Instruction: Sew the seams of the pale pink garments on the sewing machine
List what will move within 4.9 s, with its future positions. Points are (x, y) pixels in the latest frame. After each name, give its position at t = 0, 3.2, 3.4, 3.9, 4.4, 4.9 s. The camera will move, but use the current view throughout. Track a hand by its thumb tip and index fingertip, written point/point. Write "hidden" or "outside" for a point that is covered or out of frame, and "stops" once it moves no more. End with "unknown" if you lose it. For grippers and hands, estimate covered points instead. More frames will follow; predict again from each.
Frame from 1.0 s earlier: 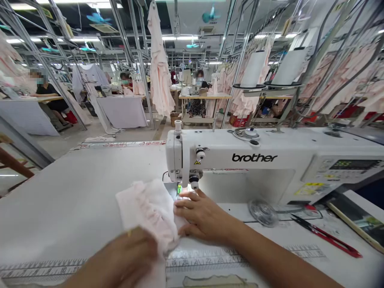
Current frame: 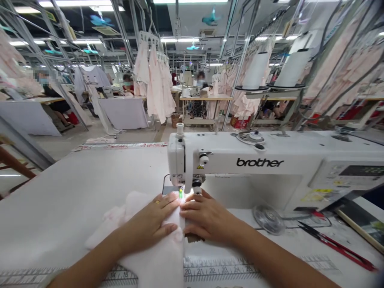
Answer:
pale pink garment: (144, 244) (46, 283) (72, 271) (103, 227) (119, 220) (125, 206)
left hand: (174, 226)/(182, 203) (112, 152)/(107, 156) (121, 159)/(112, 162) (173, 197)/(177, 193) (170, 189)/(165, 192) (172, 205)/(171, 207)
right hand: (184, 232)/(184, 221) outside (146, 284)/(142, 245) (187, 258)/(173, 222) (181, 229)/(182, 226) (182, 238)/(186, 240)

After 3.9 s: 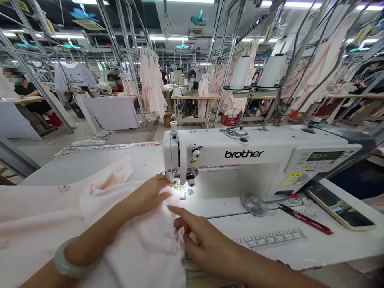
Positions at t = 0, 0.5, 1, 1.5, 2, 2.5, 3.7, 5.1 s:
pale pink garment: (102, 224) (118, 216) (122, 203) (117, 206) (115, 211) (116, 209) (125, 205) (120, 209)
left hand: (168, 191)/(172, 188) (165, 184)/(161, 187) (168, 199)/(167, 201) (169, 195)/(168, 198) (171, 193)/(169, 196) (168, 192)/(168, 197) (168, 219)/(175, 202) (171, 206)/(179, 202)
right hand: (184, 242)/(169, 213) (177, 219)/(178, 216) (179, 227)/(183, 229) (180, 213)/(178, 211) (181, 210)/(179, 208) (181, 211)/(177, 206) (183, 223)/(190, 213) (182, 229)/(184, 231)

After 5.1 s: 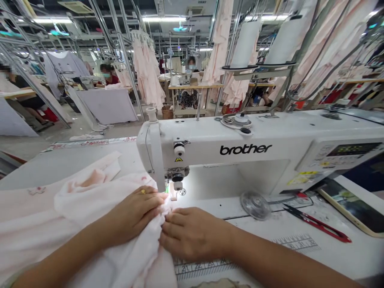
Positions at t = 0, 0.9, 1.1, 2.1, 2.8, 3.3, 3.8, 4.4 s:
pale pink garment: (90, 220) (95, 219) (91, 222) (92, 221) (99, 216) (97, 220) (101, 218) (93, 221)
left hand: (157, 212)/(167, 206) (149, 208)/(154, 205) (146, 212)/(157, 210) (155, 209)/(166, 210) (154, 202)/(156, 208) (156, 201)/(158, 208) (156, 206)/(162, 209) (155, 212)/(165, 217)
right hand: (167, 241)/(171, 241) (164, 229)/(172, 228) (166, 222)/(166, 221) (173, 223)/(170, 223) (176, 202)/(173, 202) (171, 203)/(167, 203) (172, 210)/(169, 211) (170, 208)/(172, 210)

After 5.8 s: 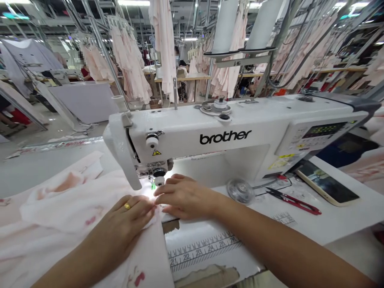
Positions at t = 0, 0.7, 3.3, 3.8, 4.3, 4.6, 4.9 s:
pale pink garment: (81, 222) (65, 227) outside outside (30, 285) (38, 265) (49, 245)
left hand: (140, 219)/(156, 215) (142, 202)/(156, 196) outside unknown
right hand: (163, 210)/(159, 207) (161, 200)/(160, 194) outside outside outside outside outside

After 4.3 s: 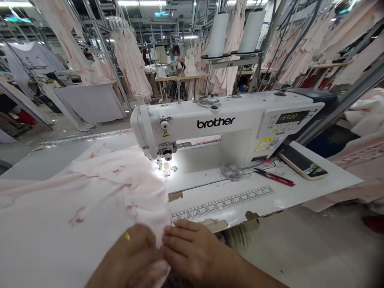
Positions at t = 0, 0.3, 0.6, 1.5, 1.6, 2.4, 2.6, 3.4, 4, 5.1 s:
pale pink garment: (90, 216) (90, 209) (96, 196) (104, 189) (103, 190) (108, 186) (109, 188) (103, 187) (95, 196) (102, 182)
right hand: (168, 254)/(166, 252) (172, 250)/(174, 252) (174, 244)/(163, 245) (178, 229)/(175, 231) (176, 224)/(171, 227) (171, 228)/(171, 228) (174, 227)/(178, 229) (167, 201)/(173, 205) (169, 204)/(175, 207) (166, 181)/(163, 182)

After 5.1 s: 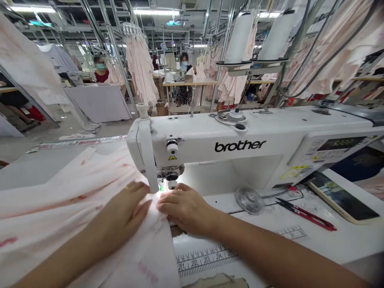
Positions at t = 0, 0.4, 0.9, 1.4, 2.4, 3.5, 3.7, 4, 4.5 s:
pale pink garment: (84, 212) (87, 215) (84, 217) (88, 219) (79, 217) (86, 214) (86, 214) (81, 214) (80, 211)
left hand: (153, 209)/(157, 198) (145, 213)/(146, 220) (147, 210)/(138, 225) (152, 224)/(166, 219) (153, 211)/(164, 208) (151, 211)/(163, 209) (150, 214)/(166, 210) (148, 215)/(165, 210) (147, 203)/(165, 199)
right hand: (166, 209)/(163, 210) (164, 209)/(161, 207) (172, 219)/(175, 219) (176, 221)/(177, 223) (170, 206)/(171, 204) (171, 204)/(171, 206) (170, 205)/(170, 206) (167, 208)/(165, 204) (168, 206)/(170, 200)

